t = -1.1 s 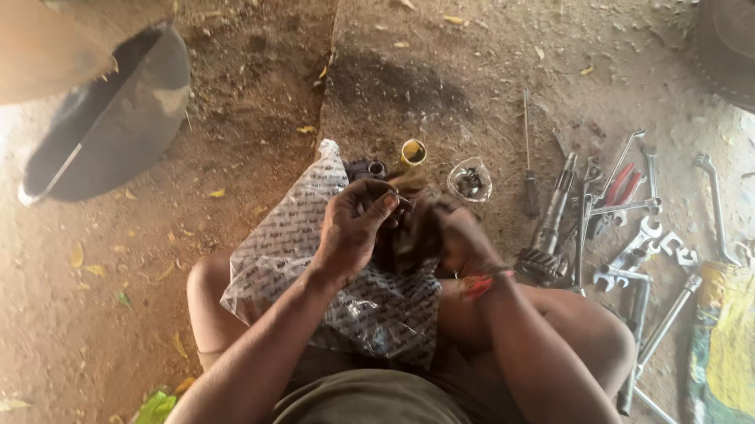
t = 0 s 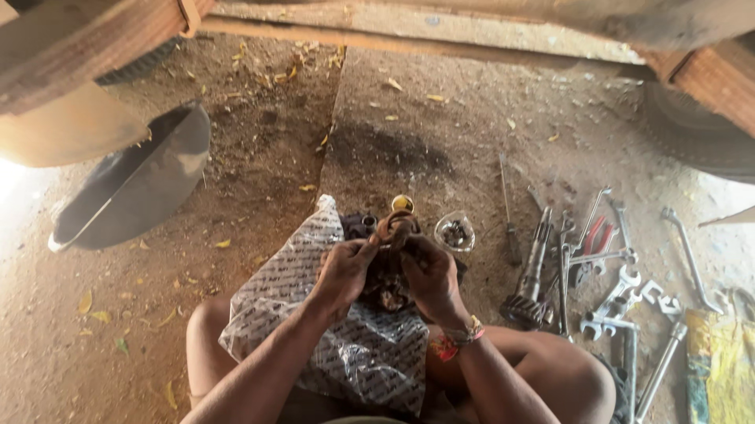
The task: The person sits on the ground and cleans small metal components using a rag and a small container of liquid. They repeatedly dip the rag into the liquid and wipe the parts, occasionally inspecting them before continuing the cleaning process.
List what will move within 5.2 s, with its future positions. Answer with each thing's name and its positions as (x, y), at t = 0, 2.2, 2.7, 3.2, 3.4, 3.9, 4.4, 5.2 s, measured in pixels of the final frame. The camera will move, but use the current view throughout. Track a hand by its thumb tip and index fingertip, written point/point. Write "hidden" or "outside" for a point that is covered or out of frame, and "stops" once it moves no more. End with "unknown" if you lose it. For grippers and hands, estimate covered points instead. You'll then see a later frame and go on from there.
small metal ring part: (399, 226) hidden hidden hidden (432, 222) (517, 274) (562, 279) hidden

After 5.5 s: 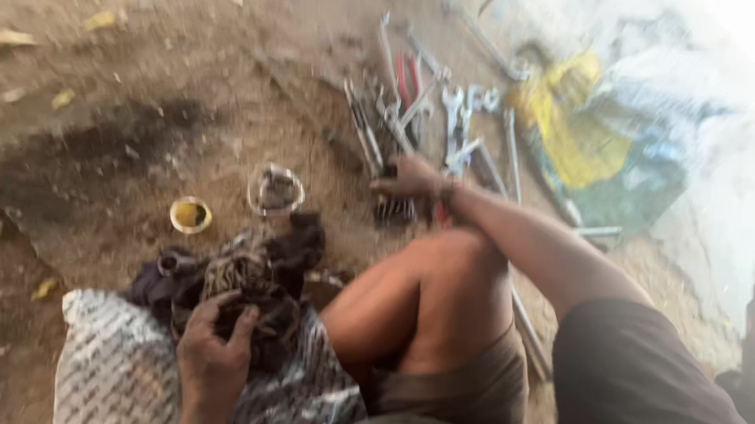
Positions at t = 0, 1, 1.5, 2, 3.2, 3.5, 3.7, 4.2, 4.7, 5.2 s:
steel pinion gear shaft: (379, 159) (593, 135) (584, 166) stops
bent steel pipe handle: (493, 177) (493, 177) (481, 178) (488, 145) (502, 131) stops
bunch of wrenches and hand tools: (422, 118) (422, 118) (422, 118) (422, 118) (451, 109) (447, 104) stops
metal-handled hammer: (531, 336) (531, 336) (531, 336) (531, 336) (531, 336) (531, 336) (512, 298) (565, 234) (563, 209) (563, 209)
dark grey cloth: hidden (478, 207) (478, 207) (478, 207) (478, 207) (478, 207) (478, 207) (478, 207) (502, 215) (286, 222)
left hand: (250, 307)/(232, 297) (224, 303)/(208, 292) (222, 298)/(206, 290) (229, 299)/(215, 290) (234, 300)/(216, 292) (235, 293)/(217, 284) (237, 292)/(218, 283) (236, 294)/(219, 285) (236, 294)/(218, 283) (205, 325)/(213, 282)
right hand: (374, 187)/(388, 185) (566, 173)/(578, 154) (493, 211)/(502, 209) (479, 180)/(480, 185) (470, 163)/(480, 143) (498, 261)/(514, 249) (484, 284)/(496, 276) (547, 210)/(552, 223) (502, 217)/(508, 204) (343, 231)/(328, 207)

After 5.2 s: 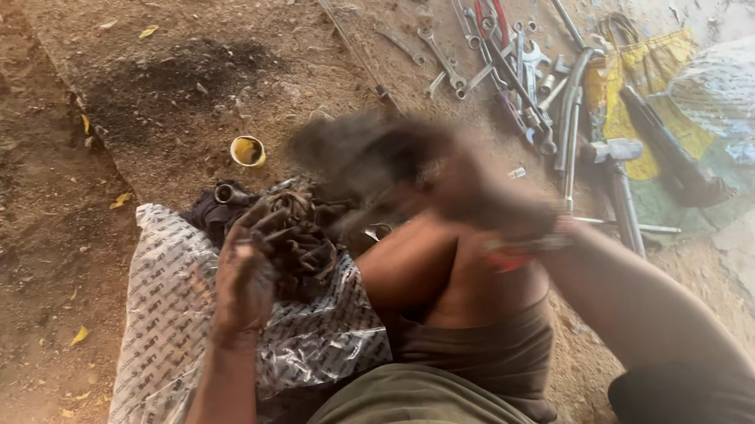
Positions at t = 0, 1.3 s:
dark grey cloth: (360, 159) (250, 260)
long screwdriver: (360, 61) (554, 100)
left hand: (262, 253)/(268, 216) (213, 252)/(238, 224)
right hand: (400, 182)/(387, 157) (542, 115)/(554, 104)

